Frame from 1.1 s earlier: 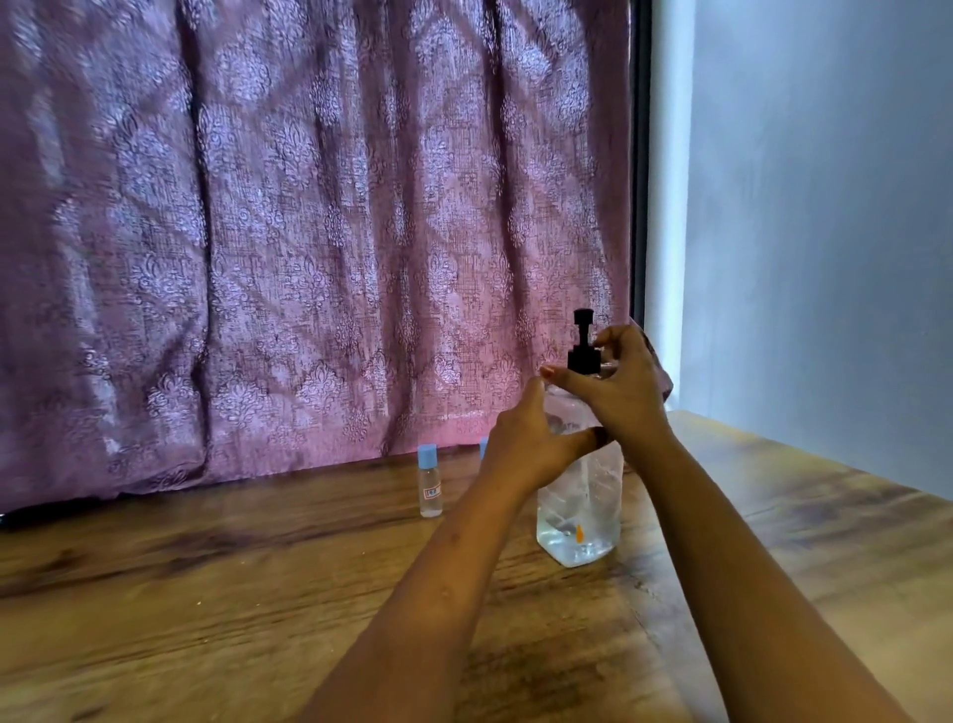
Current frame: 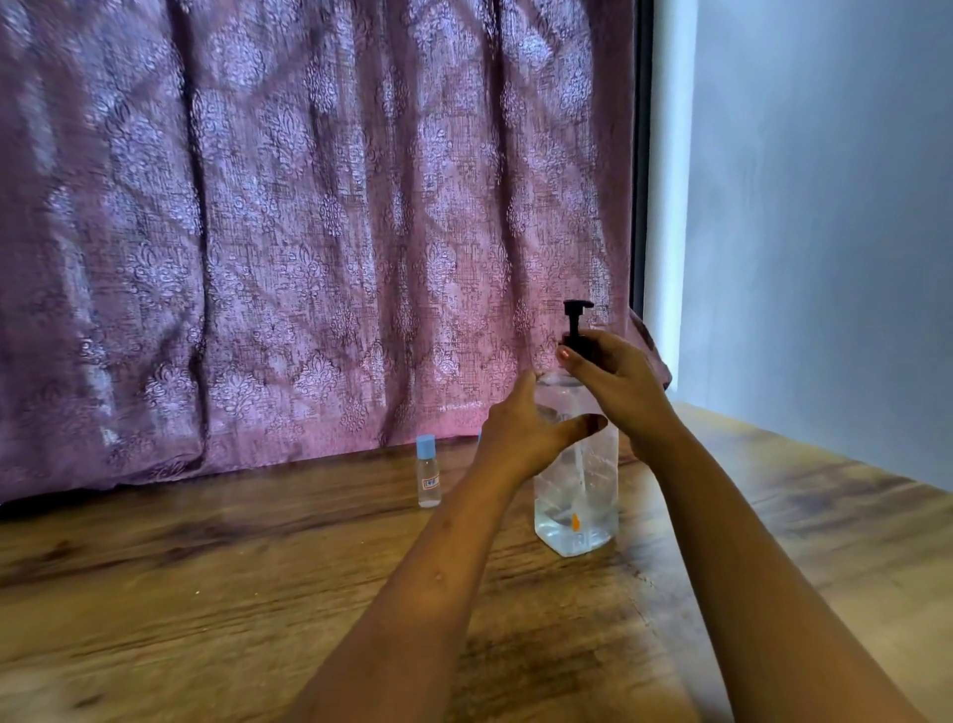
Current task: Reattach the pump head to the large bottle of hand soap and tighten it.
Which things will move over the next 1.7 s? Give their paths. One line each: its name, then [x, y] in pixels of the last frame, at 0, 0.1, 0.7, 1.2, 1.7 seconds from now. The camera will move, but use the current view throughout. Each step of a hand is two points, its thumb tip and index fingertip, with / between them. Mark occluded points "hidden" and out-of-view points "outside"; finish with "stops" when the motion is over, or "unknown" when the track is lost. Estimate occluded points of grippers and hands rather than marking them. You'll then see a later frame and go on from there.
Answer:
large clear soap bottle: [576, 464] [578, 466] [580, 450] [586, 414] [559, 406]
left hand: [609, 410]/[548, 367] [611, 412]/[550, 369] [531, 485]/[501, 416] [444, 373]/[436, 345] [389, 351]/[382, 324]
right hand: [558, 351]/[563, 332] [563, 349]/[565, 336] [553, 456]/[608, 407] [568, 424]/[599, 388] [536, 418]/[583, 389]

